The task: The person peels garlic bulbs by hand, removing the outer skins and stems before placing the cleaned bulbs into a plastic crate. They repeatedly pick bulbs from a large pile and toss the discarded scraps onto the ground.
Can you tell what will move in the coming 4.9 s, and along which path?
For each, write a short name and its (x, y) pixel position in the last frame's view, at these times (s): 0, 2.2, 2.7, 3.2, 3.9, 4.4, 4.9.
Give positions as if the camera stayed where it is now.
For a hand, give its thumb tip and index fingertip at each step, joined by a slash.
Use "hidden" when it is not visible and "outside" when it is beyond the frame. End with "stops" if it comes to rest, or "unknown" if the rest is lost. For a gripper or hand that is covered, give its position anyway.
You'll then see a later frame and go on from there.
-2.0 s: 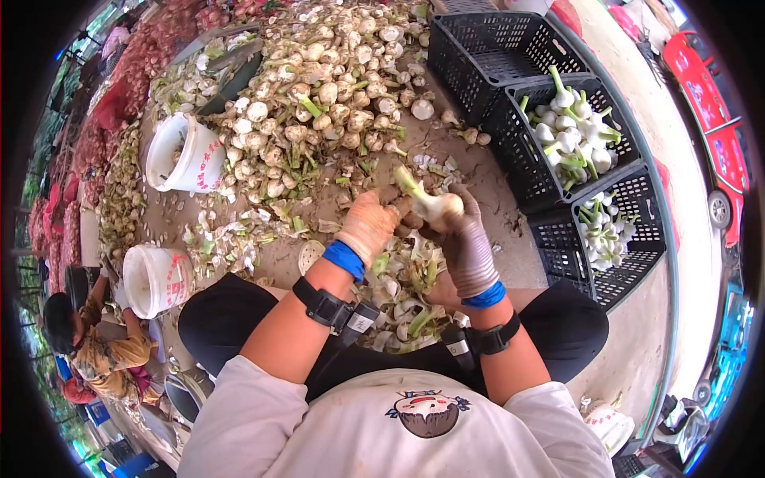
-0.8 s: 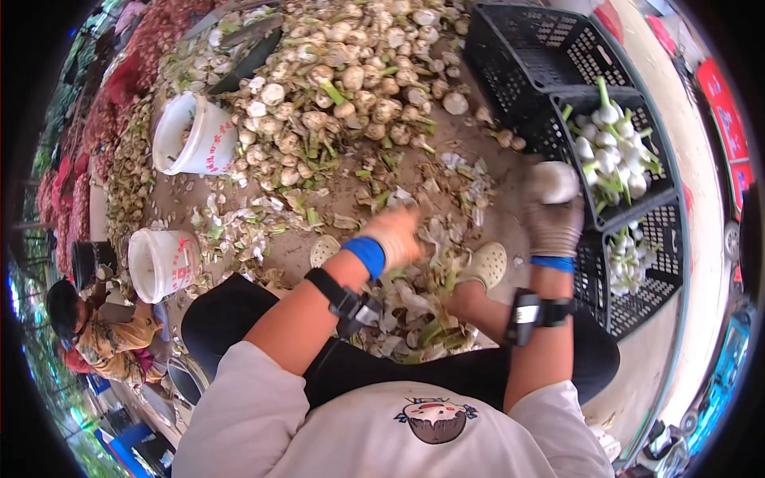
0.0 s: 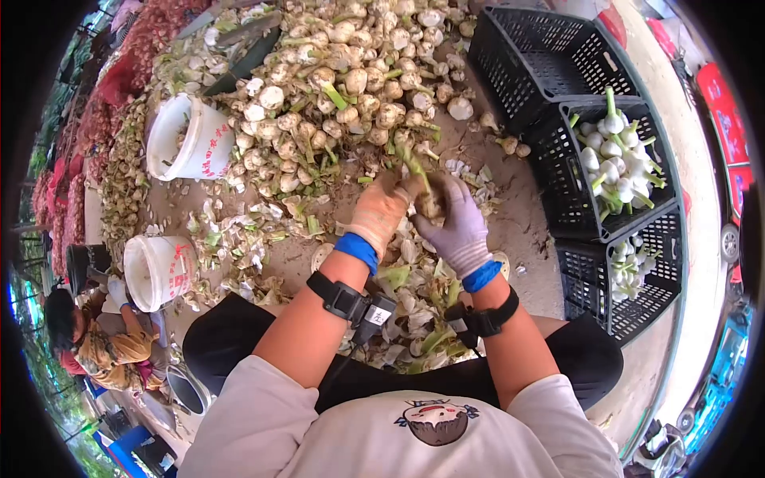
garlic bulb with pale stem: hidden (299, 114) (435, 225) (478, 281) (433, 310) (475, 277) (478, 283)
left hand: (425, 187)/(418, 177) (301, 124)/(306, 112) (432, 215)/(425, 204) (454, 274)/(452, 258) (450, 281)/(453, 266) (438, 265)/(436, 243) (447, 276)/(445, 245)
right hand: (419, 216)/(437, 174) (466, 157)/(455, 153) (422, 243)/(439, 197) (485, 291)/(486, 241) (517, 262)/(492, 261) (492, 291)/(488, 255) (470, 300)/(483, 257)

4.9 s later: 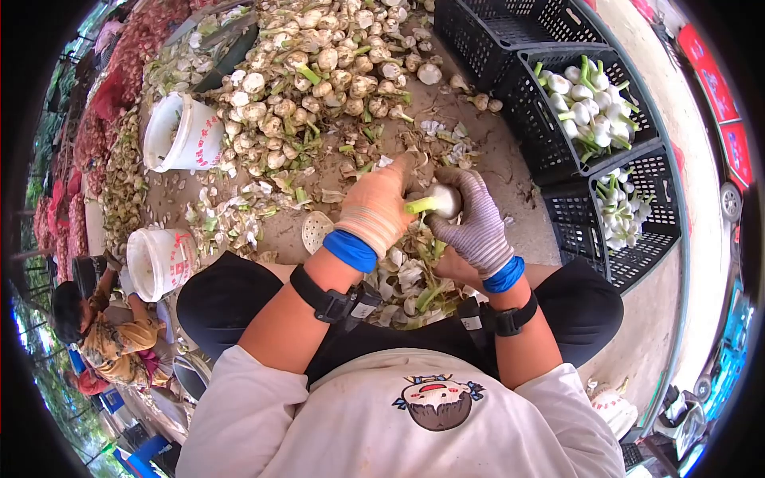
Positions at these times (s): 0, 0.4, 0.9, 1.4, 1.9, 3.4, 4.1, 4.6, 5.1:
garlic bulb with pale stem: (443, 201) (443, 197) (440, 184) (498, 167) hidden hidden hidden hidden hidden
garlic bulb with green stem: hidden hidden hidden hidden (301, 106) (452, 185) (452, 202) (559, 102) hidden
left hand: (412, 198)/(406, 170) (415, 186)/(424, 163) (432, 188)/(424, 174) (390, 164)/(389, 147) (293, 117)/(294, 107) (424, 171)/(425, 172) (389, 155)/(394, 144) (369, 210)/(366, 190) (395, 150)/(398, 154)
right hand: (438, 218)/(442, 173) (468, 167)/(449, 167) (476, 143)/(459, 144) (532, 152)/(512, 145) (415, 123)/(420, 101) (442, 207)/(464, 166) (484, 174)/(445, 194) (552, 114)/(543, 100) (385, 171)/(400, 143)

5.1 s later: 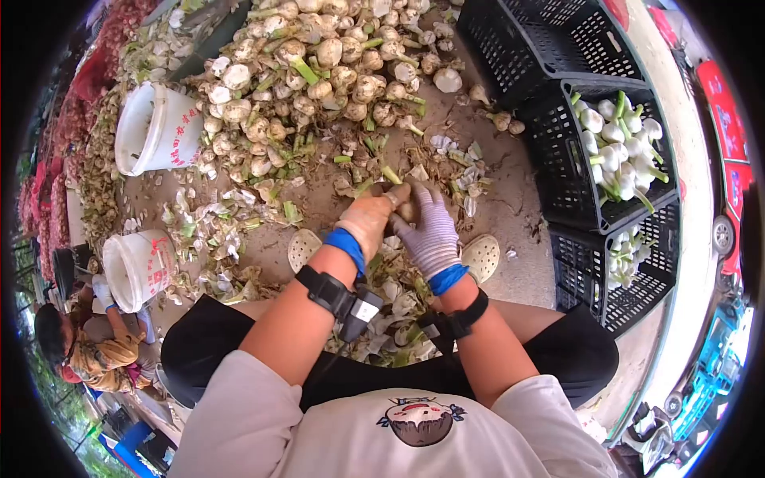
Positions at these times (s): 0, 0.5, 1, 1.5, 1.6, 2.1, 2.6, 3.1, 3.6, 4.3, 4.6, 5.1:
garlic bulb with slender stem: (406, 207) (474, 269) (483, 307) (473, 280) (462, 264) (479, 320) (488, 352) (532, 417) (524, 431) hidden hidden hidden
left hand: (407, 190)/(408, 189) (461, 256)/(451, 243) (488, 303)/(480, 267) (430, 281)/(431, 261) (424, 263)/(417, 253) (415, 277)/(412, 254) (475, 343)/(467, 307) (505, 405)/(516, 386) (520, 463)/(536, 436) (397, 359)/(391, 358) (406, 371)/(405, 370) (402, 329)/(391, 346)
right hand: (393, 218)/(414, 183) (480, 281)/(484, 237) (513, 277)/(481, 273) (508, 269)/(477, 250) (467, 295)/(490, 251) (509, 283)/(480, 289) (545, 357)/(531, 341) (522, 450)/(557, 416) (562, 412)/(548, 384) (584, 184)/(568, 187) (504, 129)/(517, 119) (495, 134)/(507, 113)

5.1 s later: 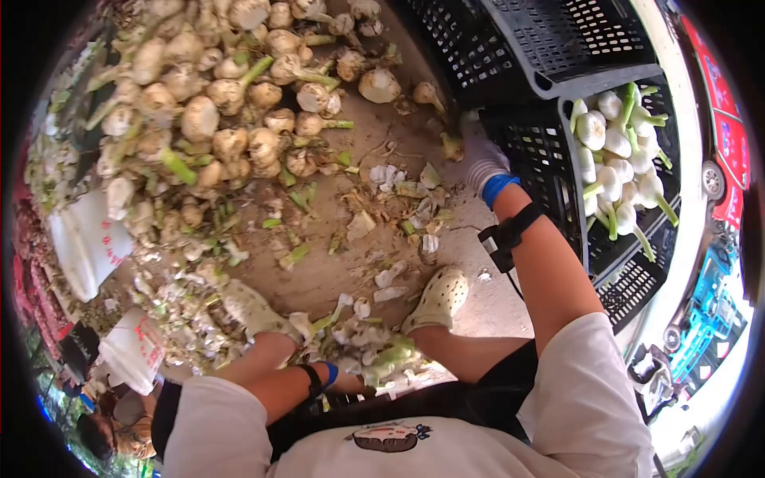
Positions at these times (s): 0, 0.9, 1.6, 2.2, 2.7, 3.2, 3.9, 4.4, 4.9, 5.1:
dirty garlic bulb with stem: (453, 146) (268, 450) outside (607, 455) hidden hidden hidden hidden hidden hidden
small garlic bulb with stem: hidden hidden hidden hidden (349, 306) (408, 370) (342, 428) (284, 418) (286, 454) (299, 455)
left hand: (376, 390)/(370, 399) (243, 418)/(240, 412) outside (299, 313)/(309, 293) (348, 322)/(350, 303) (376, 361)/(366, 330) (291, 424)/(315, 413) (261, 402)/(247, 380) (272, 461)/(265, 439) (280, 409)/(273, 383)
right hand: (455, 155)/(470, 119) (290, 466)/outside outside (579, 409)/(566, 417) (346, 320)/(354, 281) (438, 392)/(396, 369) (377, 424)/(350, 412) (276, 449)/(273, 418) (288, 458)/(278, 444) (286, 468)/(285, 432)

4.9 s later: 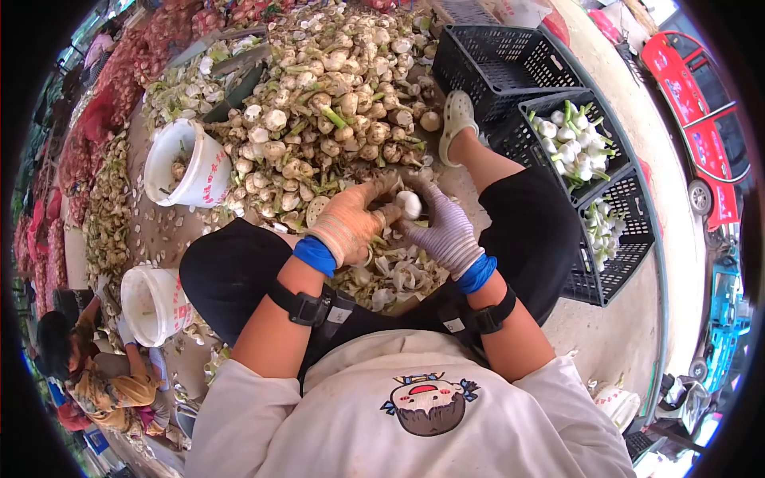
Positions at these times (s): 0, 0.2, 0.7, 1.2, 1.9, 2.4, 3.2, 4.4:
small garlic bulb with stem: (408, 204) (420, 199) (629, 161) hidden hidden hidden hidden hidden
garlic bulb with thick green stem: (344, 133) (344, 133) (344, 133) (386, 144) (420, 185) (430, 189) hidden hidden
garlic bulb with slender stem: hidden hidden hidden hidden hidden hidden (407, 139) (439, 167)
left hand: (394, 209)/(399, 184) (387, 225)/(388, 204) (366, 165)/(360, 143) (378, 108)/(371, 121) (402, 181)/(407, 163) (379, 171)/(392, 166) (384, 124)/(384, 124) (403, 165)/(405, 155)
right hand: (402, 225)/(412, 178) (406, 213)/(414, 182) (634, 183)/(598, 151) (390, 159)/(407, 119) (439, 151)/(426, 151) (441, 160)/(424, 165) (420, 153)/(431, 129) (445, 150)/(429, 154)

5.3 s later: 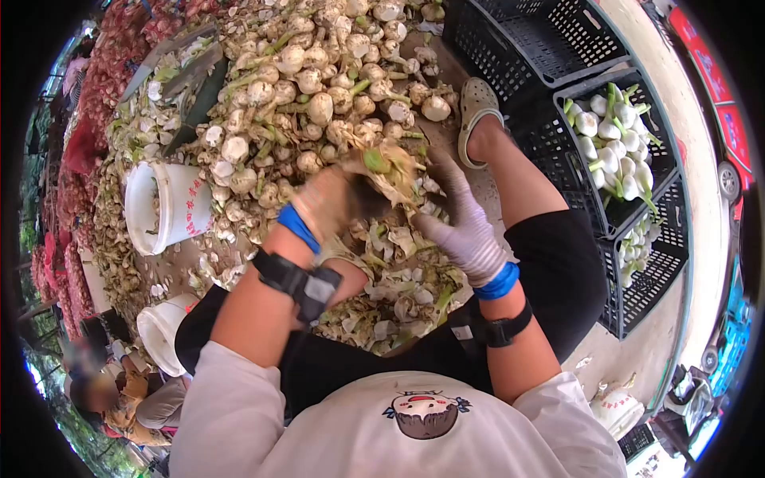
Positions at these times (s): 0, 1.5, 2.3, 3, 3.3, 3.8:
large garlic bulb with green stem: (394, 174) (409, 249) (429, 241) (428, 224) (432, 255) (420, 238)
left hand: (387, 178)/(385, 160) (374, 258)/(375, 240) (397, 266)/(396, 236) (394, 242)/(390, 227) (406, 278)/(413, 249) (394, 274)/(403, 257)
right hand: (423, 213)/(434, 160) (409, 276)/(407, 213) (446, 213)/(439, 199) (412, 233)/(454, 201) (460, 223)/(441, 214) (444, 224)/(425, 216)

